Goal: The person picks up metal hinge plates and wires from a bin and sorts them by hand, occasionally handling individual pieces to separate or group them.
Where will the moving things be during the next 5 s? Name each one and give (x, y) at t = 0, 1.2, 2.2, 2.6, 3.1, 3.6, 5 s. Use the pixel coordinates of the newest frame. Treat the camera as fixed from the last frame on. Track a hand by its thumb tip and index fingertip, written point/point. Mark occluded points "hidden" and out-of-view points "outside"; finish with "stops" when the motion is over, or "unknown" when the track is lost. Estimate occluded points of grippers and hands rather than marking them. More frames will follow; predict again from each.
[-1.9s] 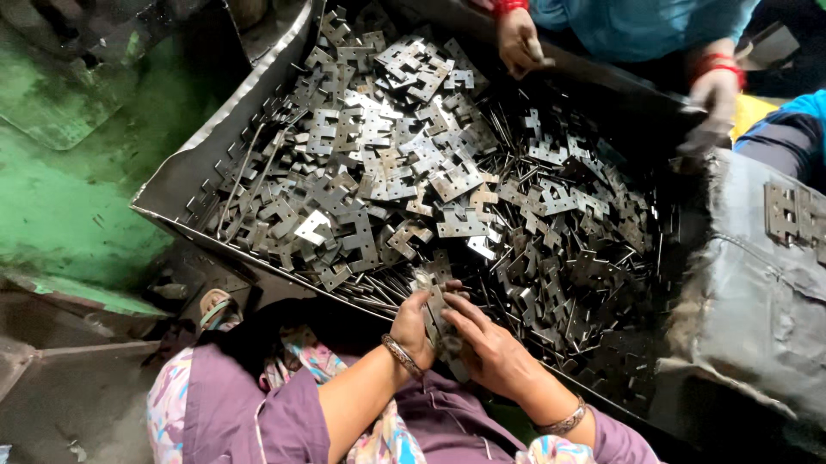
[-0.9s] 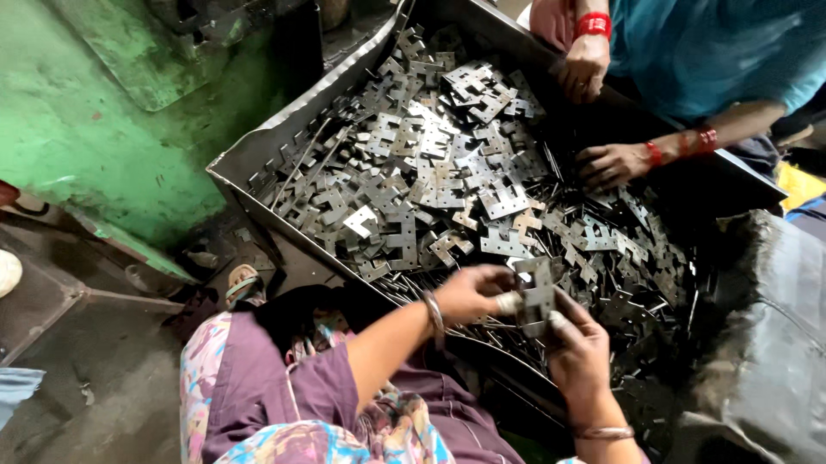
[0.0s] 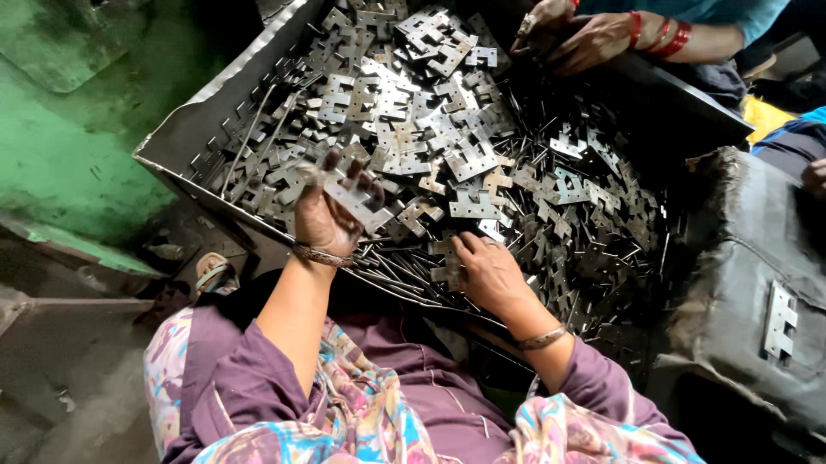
silver notched hinge plate: (355, 202) (431, 257) (814, 342) stops
brownish notched hinge plate: (448, 264) (440, 281) (817, 347) stops
dark grey hinge plate: hidden hidden hidden (380, 185) (461, 247) (351, 199) outside
dull steel hinge plate: hidden hidden hidden hidden (603, 258) (561, 249) outside
left hand: (345, 177)/(351, 158) (441, 246)/(455, 248) (432, 245)/(432, 232) (332, 170)/(362, 165) (444, 249)/(445, 239) (390, 213)/(385, 203) (418, 253)/(420, 243)
right hand: (462, 269)/(454, 235) (455, 293)/(452, 243) (560, 230)/(574, 206) (561, 215)/(558, 206) (626, 230)/(592, 216) (558, 248)/(562, 229) (583, 247)/(591, 215)

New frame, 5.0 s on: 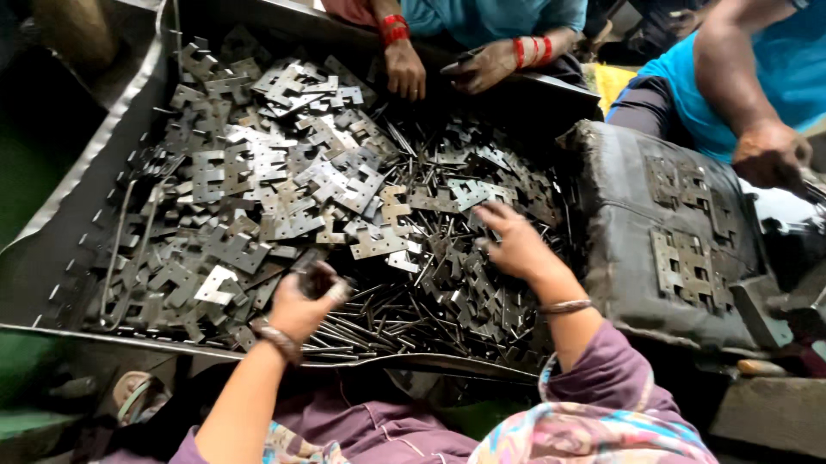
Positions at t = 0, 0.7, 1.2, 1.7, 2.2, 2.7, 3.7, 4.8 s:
dark grey hinge plate: (310, 272) (318, 301) (325, 325) (437, 278) (679, 252) (657, 259) (657, 259) hidden
dark steel hinge plate: hidden (496, 258) (342, 313) (442, 285) (683, 257) (664, 261) (664, 261) hidden
silver notched hinge plate: hidden hidden hidden hidden hidden (258, 277) (371, 324) (657, 259)
dark steel hinge plate: hidden hidden hidden hidden hidden hidden (379, 304) (673, 259)
left hand: (338, 296)/(338, 285) (340, 328)/(343, 323) (334, 301)/(353, 285) (339, 275)/(337, 248) (284, 289)/(272, 268) (300, 268)/(299, 257) (364, 301)/(375, 289) (288, 298)/(290, 273)
right hand: (489, 239)/(486, 208) (507, 262)/(499, 235) (387, 320)/(369, 311) (462, 282)/(445, 251) (674, 258)/(682, 232) (439, 255)/(453, 233) (406, 310)/(402, 252) (497, 265)/(497, 237)

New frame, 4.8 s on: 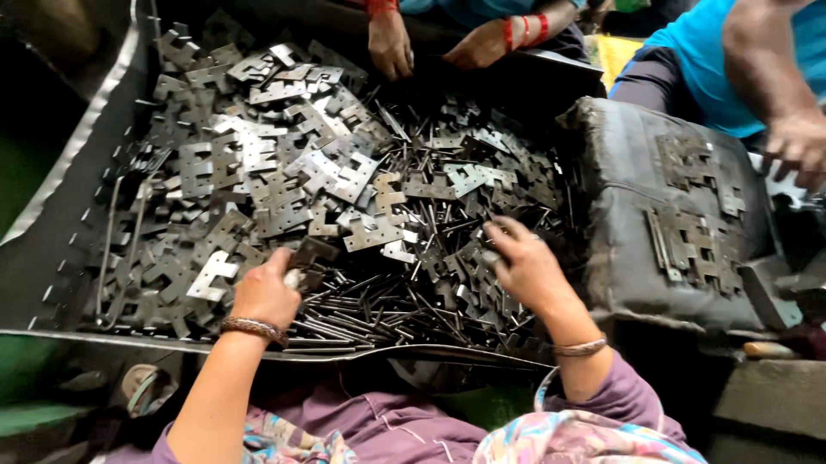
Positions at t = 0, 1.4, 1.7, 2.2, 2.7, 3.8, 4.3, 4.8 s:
dark brownish hinge plate: (311, 262) (363, 289) (414, 267) (704, 213) (693, 231) stops
grey notched hinge plate: hidden hidden hidden (300, 281) (314, 258) (349, 291) (497, 248) (681, 204)
shiny notched hinge plate: (213, 276) (213, 276) (213, 276) (213, 276) (213, 276) (213, 276) (223, 247) (232, 218)
left hand: (283, 288)/(285, 262) (376, 277)/(385, 255) (393, 296)/(373, 255) (286, 292)/(286, 277) (319, 259)/(330, 248) (347, 272)/(355, 257) (265, 288)/(251, 256) (227, 284)/(222, 265)
right hand: (496, 252)/(495, 223) (404, 303)/(394, 254) (445, 272)/(432, 244) (711, 230)/(718, 204) (460, 252)/(434, 218) (388, 285)/(379, 260) (513, 270)/(505, 245) (684, 218)/(685, 203)

